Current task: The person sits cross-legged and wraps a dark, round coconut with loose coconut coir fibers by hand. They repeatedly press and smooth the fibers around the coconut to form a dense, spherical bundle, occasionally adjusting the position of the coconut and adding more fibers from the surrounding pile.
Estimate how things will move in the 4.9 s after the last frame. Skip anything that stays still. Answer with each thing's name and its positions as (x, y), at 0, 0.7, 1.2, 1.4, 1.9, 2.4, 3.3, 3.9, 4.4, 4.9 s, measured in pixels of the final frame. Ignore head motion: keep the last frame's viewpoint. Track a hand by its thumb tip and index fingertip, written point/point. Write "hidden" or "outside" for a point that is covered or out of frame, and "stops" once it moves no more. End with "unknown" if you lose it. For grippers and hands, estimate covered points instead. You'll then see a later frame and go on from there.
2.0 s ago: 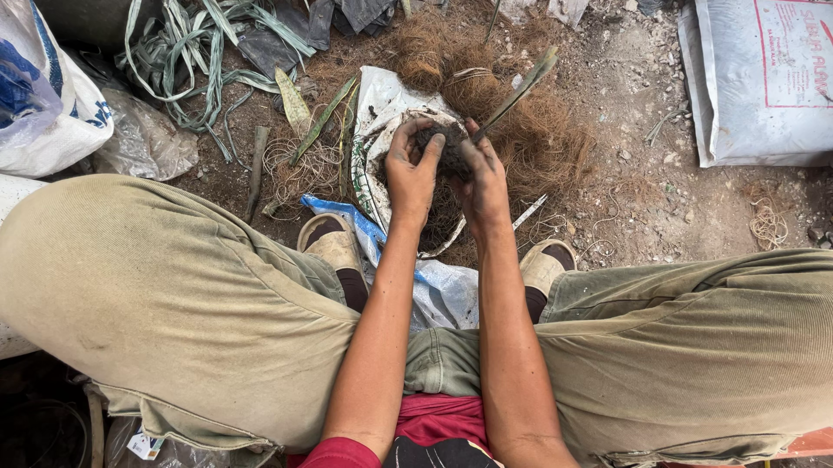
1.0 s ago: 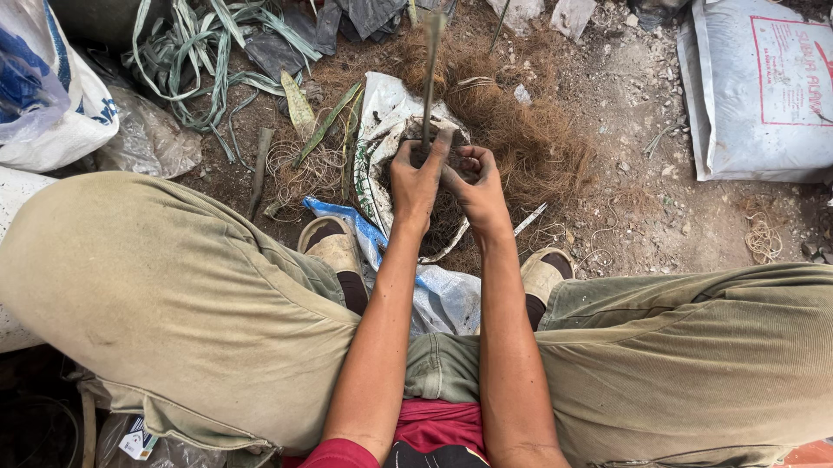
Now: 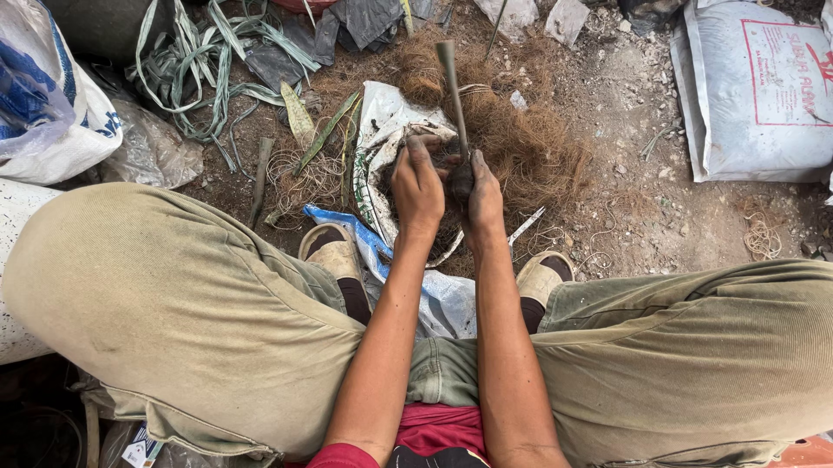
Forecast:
plant cutting with dark soil ball: (462, 175) (473, 185) (475, 180) (473, 182) (471, 181) (466, 181) (482, 188) (481, 186) (493, 178) (474, 170)
right hand: (480, 157)/(453, 162) (490, 150)/(475, 166) (494, 148)/(477, 184) (484, 146)/(469, 175) (480, 149)/(462, 163) (475, 144)/(463, 149) (504, 146)/(488, 180) (506, 146)/(479, 172) (517, 148)/(502, 153) (495, 152)/(480, 155)

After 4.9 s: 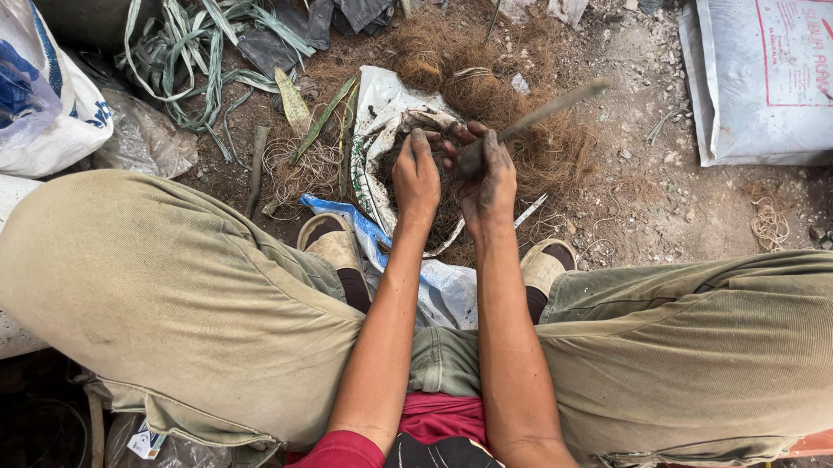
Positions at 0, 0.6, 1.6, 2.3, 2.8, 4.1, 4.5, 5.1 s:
plant cutting with dark soil ball: (472, 157) (470, 173) (427, 142) (399, 155) (405, 153) (400, 157) (396, 158) (382, 160)
clump of dark fibrous soil: hidden hidden hidden (460, 168) (455, 162) (459, 163) (470, 167) (487, 168)
left hand: (416, 131)/(436, 137) (418, 134)/(433, 140) (421, 132)/(435, 139) (417, 139)/(422, 160) (421, 139)/(406, 135) (424, 139)/(416, 142) (416, 136)/(411, 137) (396, 135)/(396, 140)
right hand: (494, 139)/(478, 142) (484, 130)/(470, 152) (496, 129)/(456, 129) (456, 174)/(483, 161) (465, 156)/(467, 149) (476, 157)/(481, 147) (485, 158)/(491, 155) (502, 163)/(502, 160)

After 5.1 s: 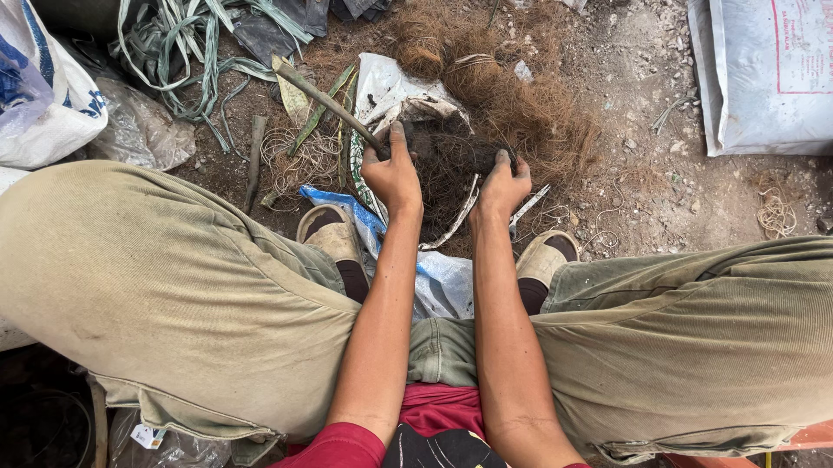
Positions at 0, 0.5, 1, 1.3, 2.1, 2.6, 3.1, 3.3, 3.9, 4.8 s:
plant cutting with dark soil ball: (381, 149) (374, 152) (422, 143) (423, 144) (435, 143) (425, 148) (425, 144) (421, 149) (422, 144) (444, 150)
clump of dark fibrous soil: (489, 157) (498, 159) (460, 148) (459, 149) (463, 143) hidden hidden hidden hidden hidden
left hand: (396, 124)/(396, 129) (383, 126)/(388, 132) (442, 133)/(434, 134) (449, 135)/(445, 139) (419, 118)/(429, 129) (386, 121)/(383, 115) (392, 122)/(395, 119) (378, 124)/(400, 136) (383, 123)/(423, 137) (407, 127)/(428, 123)
right hand: (504, 152)/(505, 150) (514, 153)/(523, 153) (474, 142)/(473, 134) (472, 139)/(471, 134) (459, 141)/(461, 137) (459, 136)/(448, 141) (423, 166)/(441, 165) (419, 170)/(443, 167) (442, 133)/(444, 130) (454, 130)/(447, 150)

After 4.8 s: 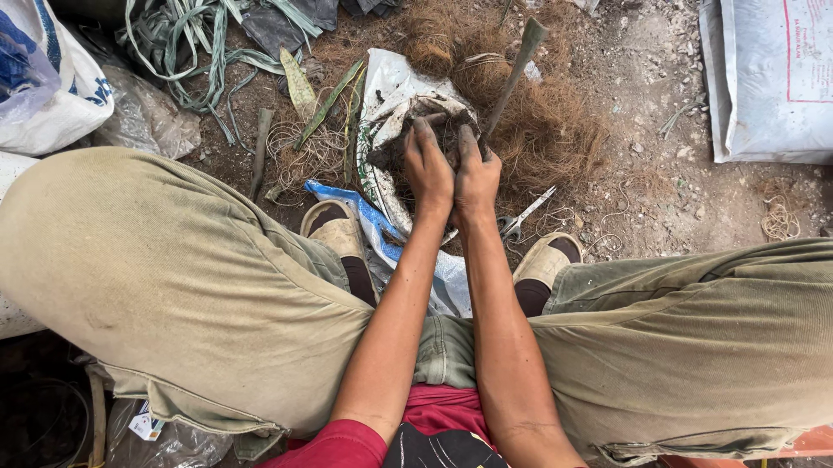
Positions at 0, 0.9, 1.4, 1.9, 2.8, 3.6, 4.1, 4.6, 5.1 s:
plant cutting with dark soil ball: (454, 148) (472, 152) (481, 160) (480, 157) (487, 157) (481, 161) (467, 147) (451, 152) (474, 159)
left hand: (418, 124)/(438, 121) (407, 122)/(443, 116) (406, 125)/(437, 118) (403, 124)/(436, 118) (407, 125)/(437, 122) (410, 120)/(441, 115) (454, 115)/(470, 140) (389, 115)/(424, 114) (398, 120)/(426, 115)
right hand: (465, 128)/(457, 149) (500, 125)/(480, 127) (501, 115)/(484, 142) (508, 125)/(486, 126) (502, 114)/(492, 145) (496, 118)/(486, 144) (478, 126)/(460, 136) (467, 118)/(446, 112) (484, 124)/(473, 138)

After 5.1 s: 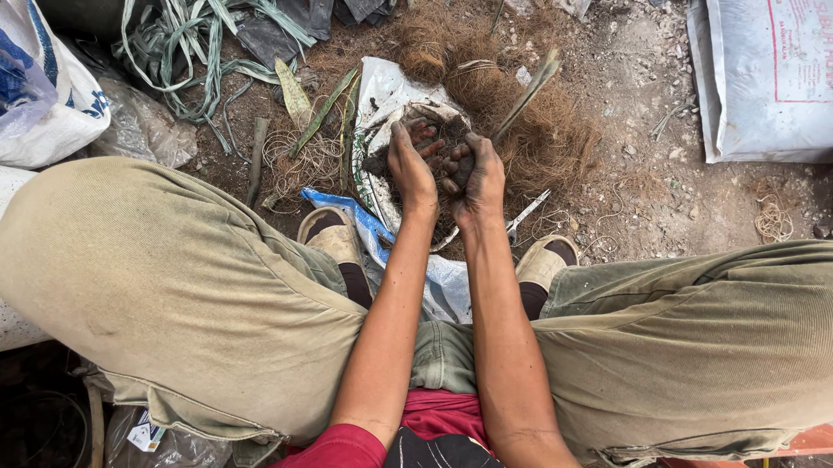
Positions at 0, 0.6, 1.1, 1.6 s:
left hand: (393, 127)/(421, 122) (401, 127)/(427, 125) (417, 121)/(443, 122) (428, 122)/(454, 119)
right hand: (478, 130)/(467, 143) (486, 134)/(479, 150) (497, 127)/(479, 140) (506, 123)/(476, 117)

